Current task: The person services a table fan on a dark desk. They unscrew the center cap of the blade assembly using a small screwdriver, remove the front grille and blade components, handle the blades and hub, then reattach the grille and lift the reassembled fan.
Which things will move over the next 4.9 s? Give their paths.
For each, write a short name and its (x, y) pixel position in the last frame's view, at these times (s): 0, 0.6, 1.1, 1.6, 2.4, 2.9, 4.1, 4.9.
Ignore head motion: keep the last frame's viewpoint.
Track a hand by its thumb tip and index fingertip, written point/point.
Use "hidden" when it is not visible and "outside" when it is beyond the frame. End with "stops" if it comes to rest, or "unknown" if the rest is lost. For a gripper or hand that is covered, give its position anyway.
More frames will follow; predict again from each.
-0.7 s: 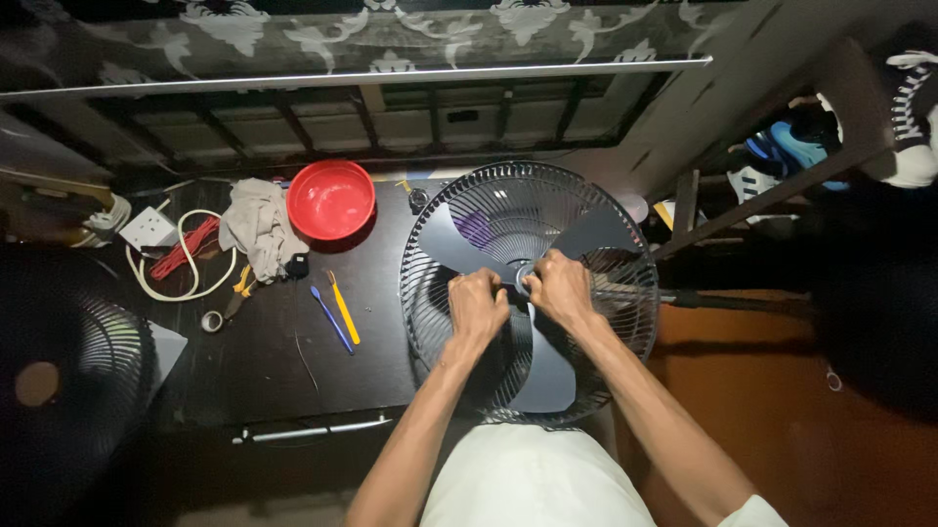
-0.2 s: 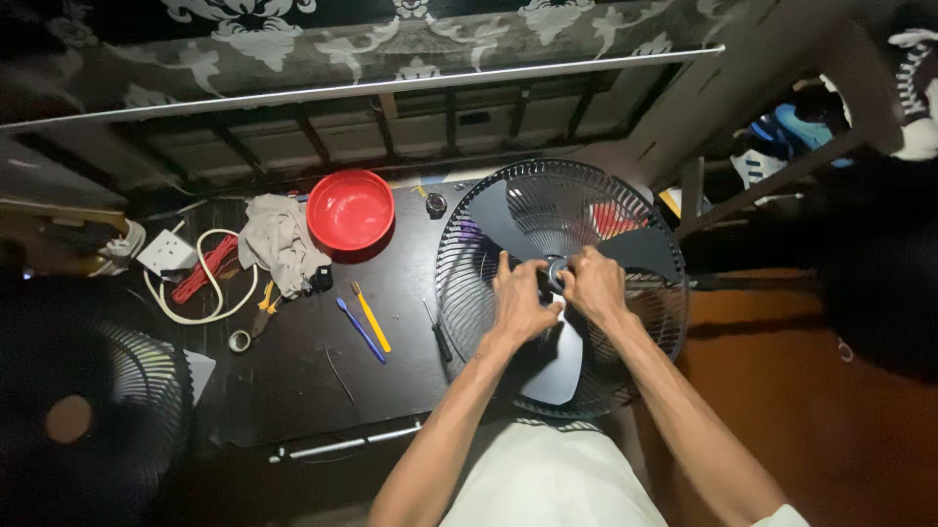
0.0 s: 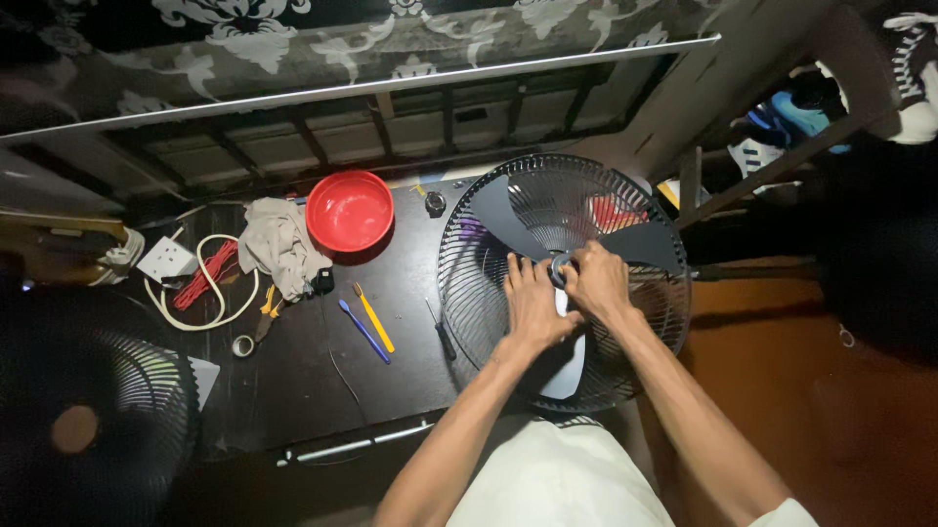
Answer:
grey three-blade fan propeller: (560, 272) (551, 264) (545, 263) (542, 261) (549, 276) stops
round black fan grille with orange center: (75, 429) (75, 429) (75, 429) (75, 429) (75, 429) (75, 429) (107, 393) (389, 516)
small grey blade cap: (561, 269) (551, 263) (543, 259) (539, 258) (552, 270) stops
left hand: (581, 316)/(543, 261) (571, 309)/(518, 255) (517, 307)/(490, 275) (489, 302)/(462, 285) (364, 403)/(344, 395) (228, 508)/(223, 497) (38, 522)/(71, 497) outside
right hand: (563, 269)/(574, 262) (553, 266)/(561, 254) (542, 260)/(552, 251) (542, 260)/(543, 251) (367, 410)/(368, 391) (218, 511)/(212, 485) (235, 389)/(233, 383) outside

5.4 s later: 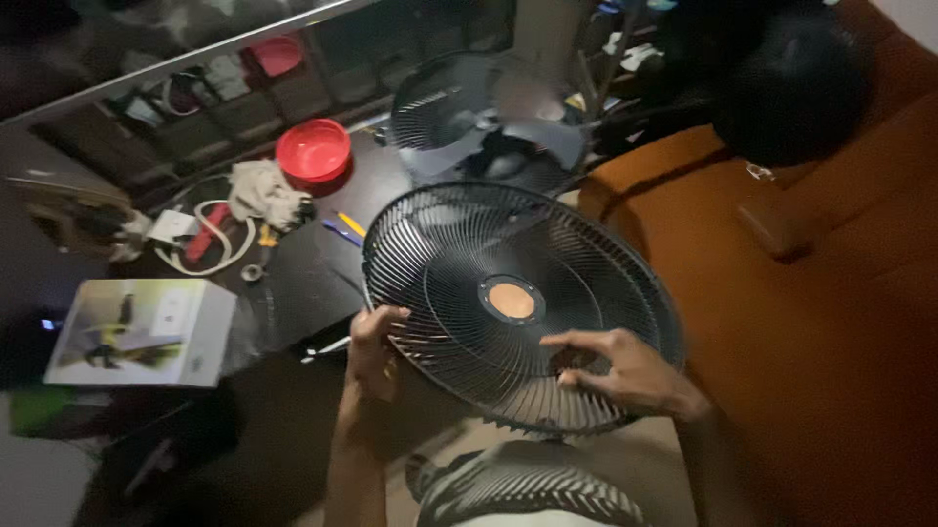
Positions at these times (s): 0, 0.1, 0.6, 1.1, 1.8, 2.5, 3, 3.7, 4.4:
round black fan grille with orange center: (510, 300) (545, 295) (683, 279) (739, 220) (692, 95) (537, 88) (498, 105) (432, 94) (430, 113)
left hand: (396, 304)/(402, 308) (424, 310)/(429, 315) (597, 247)/(599, 259) (651, 205)/(646, 211) (574, 90)/(578, 114) (491, 135)/(484, 140) (412, 173)/(431, 163) (411, 167)/(431, 189) (417, 196)/(433, 199)
right hand: (553, 383)/(540, 345) (588, 378)/(570, 344) (699, 363)/(707, 314) (817, 264)/(822, 274) (804, 128)/(797, 133) (613, 24)/(589, 24) (552, 20)/(539, 32) (526, 64)/(523, 66) (438, 23)/(439, 43)

